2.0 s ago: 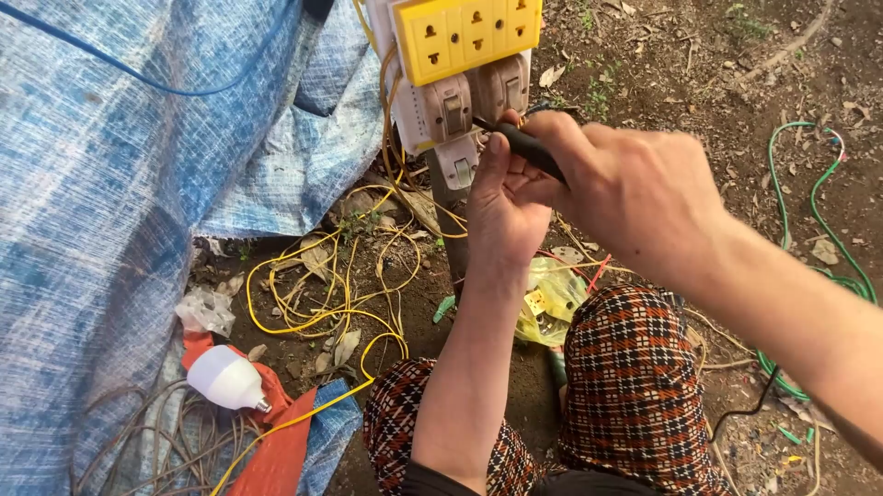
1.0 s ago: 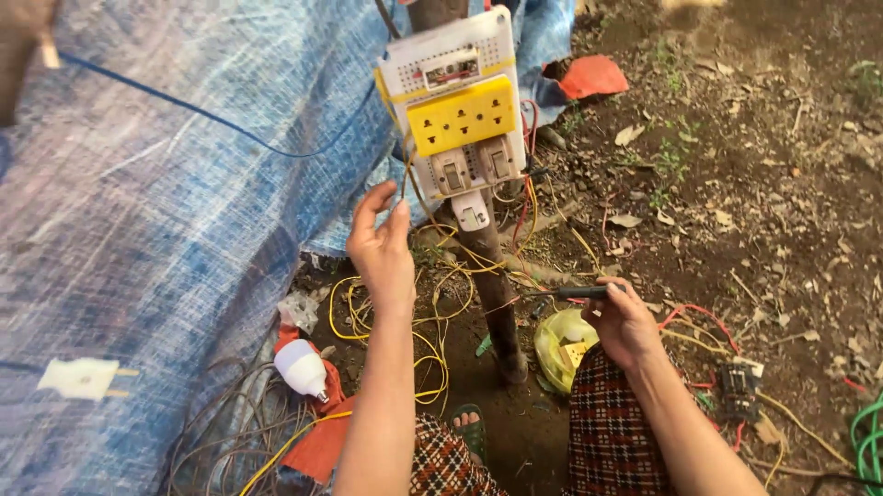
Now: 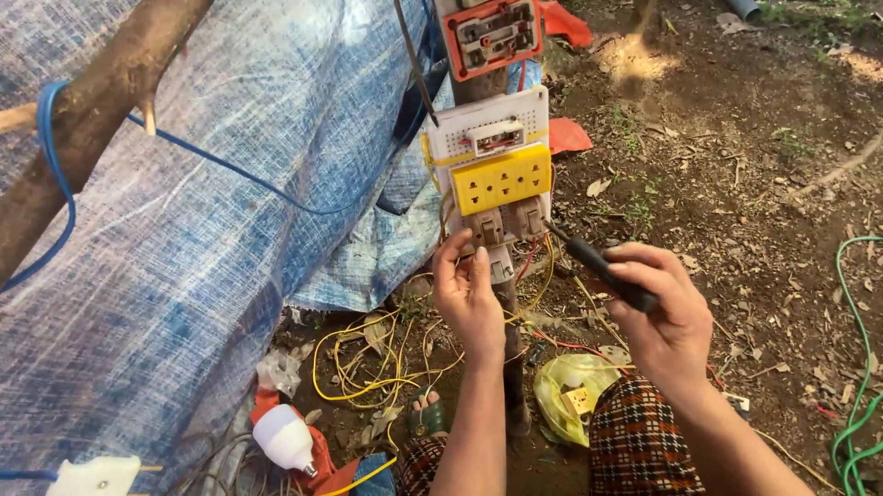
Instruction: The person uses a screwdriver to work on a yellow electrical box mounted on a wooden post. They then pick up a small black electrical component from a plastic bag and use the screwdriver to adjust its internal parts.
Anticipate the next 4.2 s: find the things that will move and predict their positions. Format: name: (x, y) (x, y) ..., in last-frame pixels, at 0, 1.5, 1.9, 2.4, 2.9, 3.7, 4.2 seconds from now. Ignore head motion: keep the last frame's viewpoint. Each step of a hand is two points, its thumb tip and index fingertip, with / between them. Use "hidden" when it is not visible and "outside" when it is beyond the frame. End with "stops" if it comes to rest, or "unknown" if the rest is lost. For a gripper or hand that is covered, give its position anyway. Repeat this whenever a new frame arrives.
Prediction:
black-handled screwdriver: (596, 263) (550, 271) (561, 260) (558, 267) (537, 254) (548, 249) (543, 251)
left hand: (480, 249)/(472, 231) (531, 257)/(553, 253) (536, 249)/(548, 241) (531, 251)/(545, 238) (521, 251)/(537, 237) (533, 244)/(548, 230) (528, 246)/(543, 225)
right hand: (602, 302)/(607, 268) (543, 275)/(560, 262) (573, 285)/(587, 254) (570, 286)/(575, 254) (557, 276)/(536, 264) (558, 270)/(554, 256) (562, 272)/(560, 262)

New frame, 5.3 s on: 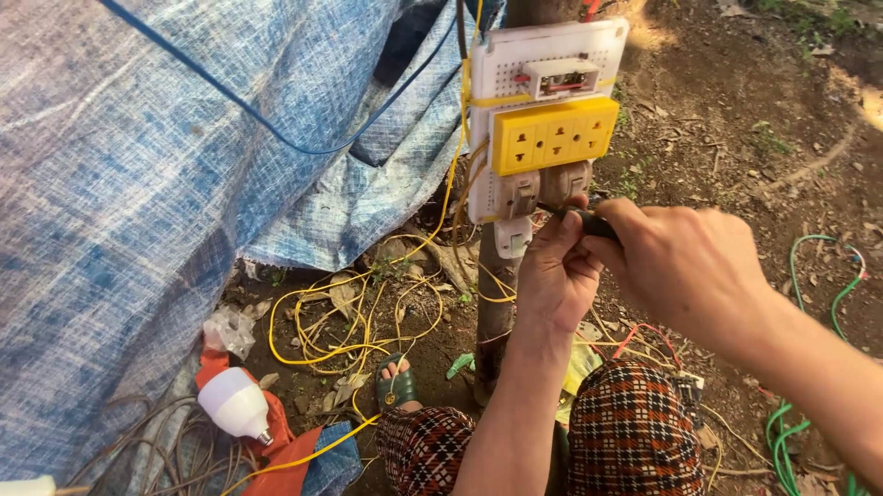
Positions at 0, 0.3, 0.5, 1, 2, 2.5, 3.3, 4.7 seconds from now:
black-handled screwdriver: (590, 223) (549, 206) (538, 204) (547, 196) (555, 206) (562, 202) (561, 196) (558, 211)
left hand: (571, 220)/(576, 203) (554, 214)/(562, 209) (549, 215)/(543, 219) (551, 210)/(569, 197) (533, 207)/(545, 195) (535, 203)/(550, 195) stops
right hand: (589, 238)/(630, 240) (579, 229)/(597, 213) (568, 215)/(577, 205) (593, 226)/(597, 203) (553, 225)/(564, 208) (555, 220)/(569, 179) (577, 216)/(556, 174) (565, 232)/(553, 185)

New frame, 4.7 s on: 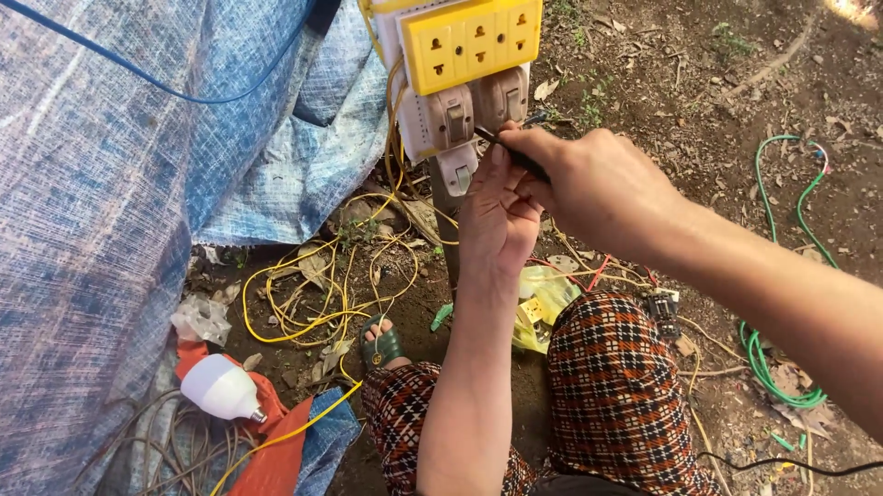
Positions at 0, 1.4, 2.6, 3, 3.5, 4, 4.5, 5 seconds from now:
right hand: (527, 177)/(510, 128) (528, 175)/(511, 145) (553, 172)/(507, 124) (539, 168)/(513, 121) (552, 160)/(529, 117) (546, 167)/(540, 141) (538, 167)/(528, 133) (536, 178)/(535, 140)

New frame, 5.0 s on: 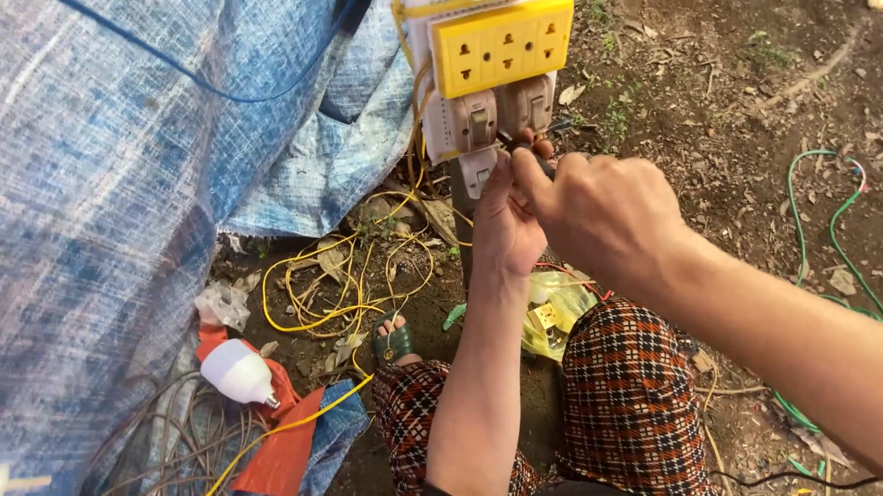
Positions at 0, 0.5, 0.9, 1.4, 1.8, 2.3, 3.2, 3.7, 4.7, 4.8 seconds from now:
black-handled screwdriver: (530, 156) (528, 157) (536, 162) (522, 165) (605, 183) (563, 215) (561, 217) (565, 220) (565, 241) (564, 240)
left hand: (505, 160)/(526, 137) (512, 165)/(525, 144) (503, 160)/(519, 141) (481, 159)/(512, 148) (458, 171)/(444, 152) (479, 151)/(386, 127) (409, 179)/(353, 155) (415, 173)/(397, 157) (383, 7)/outside (375, 16)/outside
right hand: (541, 183)/(541, 145) (535, 180)/(541, 144) (532, 193)/(551, 132) (527, 181)/(552, 166) (629, 202)/(621, 185) (587, 222)/(578, 211) (584, 226)/(574, 215) (587, 228)/(578, 218) (586, 248)/(582, 238) (585, 249)/(582, 239)

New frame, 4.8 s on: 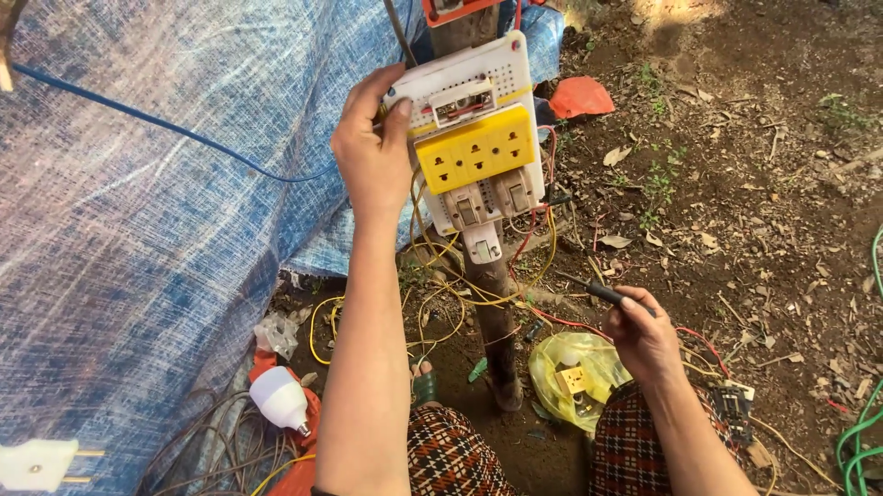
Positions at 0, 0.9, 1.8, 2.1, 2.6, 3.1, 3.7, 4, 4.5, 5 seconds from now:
black-handled screwdriver: (602, 291) (596, 298) (596, 296) (594, 297) (595, 298) (592, 299) (719, 231) (619, 46) outside outside
left hand: (404, 105)/(399, 69) (460, 133)/(421, 87) (444, 44)/outside (445, 43)/outside (431, 51)/outside (445, 74)/outside (461, 237)/(445, 210) (460, 246)/(447, 218) (448, 242)/(432, 213) (446, 243)/(431, 215)
right hand: (623, 302)/(621, 291) (619, 297)/(612, 292) (617, 296)/(610, 291) (616, 297)/(611, 292) (619, 299)/(613, 294) (613, 302)/(609, 294) (732, 229)/(727, 223) (576, 66)/(584, 26) (508, 30)/outside (525, 30)/outside

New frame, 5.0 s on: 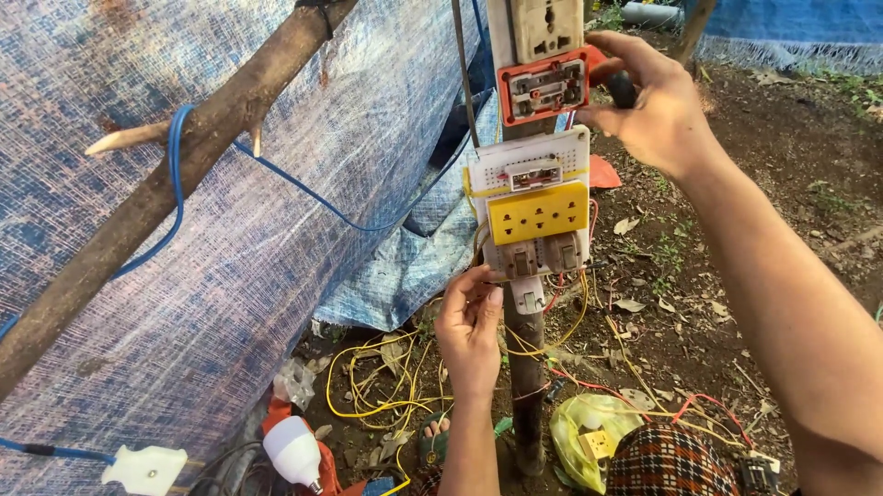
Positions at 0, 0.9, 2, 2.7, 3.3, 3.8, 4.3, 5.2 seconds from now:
black-handled screwdriver: (620, 87) (629, 85) (720, 295) (645, 296) (663, 300) (653, 302) (641, 317) (643, 307)
left hand: (503, 294)/(490, 267) (500, 294)/(488, 268) (456, 314)/(448, 301) (521, 290)/(489, 260) (554, 274)/(507, 247) (562, 267)/(545, 240) stops
right hand: (585, 119)/(591, 32) (593, 92)/(587, 93) (691, 298)/(716, 273) (639, 304)/(645, 274) (663, 313)/(670, 288) (672, 327)/(671, 299) (653, 341)/(652, 318) (644, 324)/(648, 309)

